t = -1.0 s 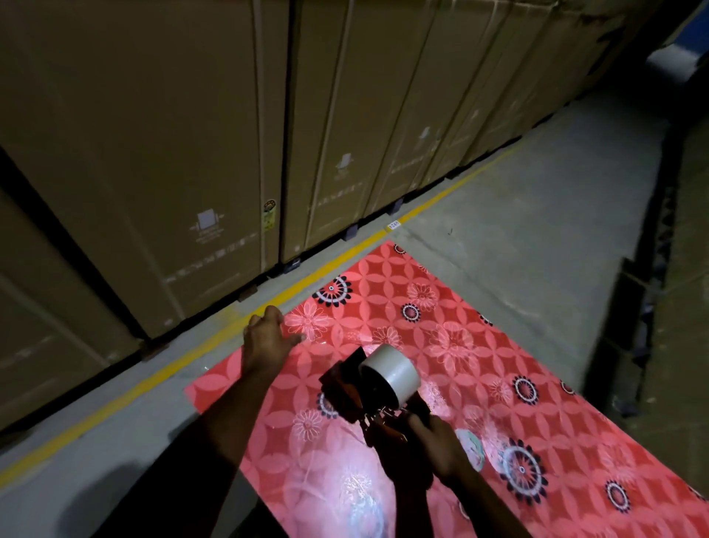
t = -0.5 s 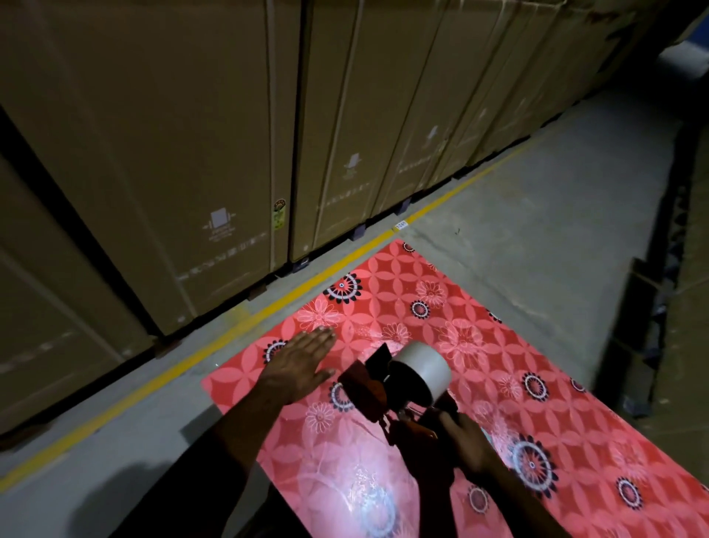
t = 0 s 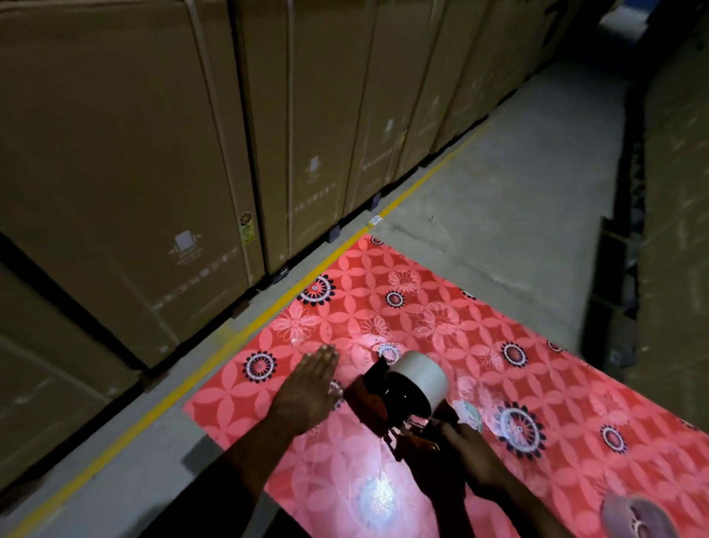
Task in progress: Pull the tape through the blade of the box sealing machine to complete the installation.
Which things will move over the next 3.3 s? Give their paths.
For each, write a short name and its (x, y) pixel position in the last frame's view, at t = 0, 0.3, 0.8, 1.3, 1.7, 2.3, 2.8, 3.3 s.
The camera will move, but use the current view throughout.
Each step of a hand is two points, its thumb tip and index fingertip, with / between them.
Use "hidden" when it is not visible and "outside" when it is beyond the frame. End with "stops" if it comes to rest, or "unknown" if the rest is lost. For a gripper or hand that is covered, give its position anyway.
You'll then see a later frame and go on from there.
handheld tape dispenser with tape roll: (405, 397) (412, 403) (449, 431) (483, 454) (498, 472) (459, 449) (540, 416) (532, 434)
left hand: (341, 389)/(334, 356) (345, 402)/(341, 370) (374, 428)/(368, 388) (398, 458)/(397, 412) (406, 460)/(404, 415) (407, 466)/(405, 416) stops
right hand: (432, 419)/(431, 451) (445, 429)/(447, 464) (483, 459)/(480, 486) (515, 489)/(525, 529) (537, 509)/(538, 528) (499, 477)/(510, 444) (574, 454)/(590, 420) (524, 438)/(512, 472)

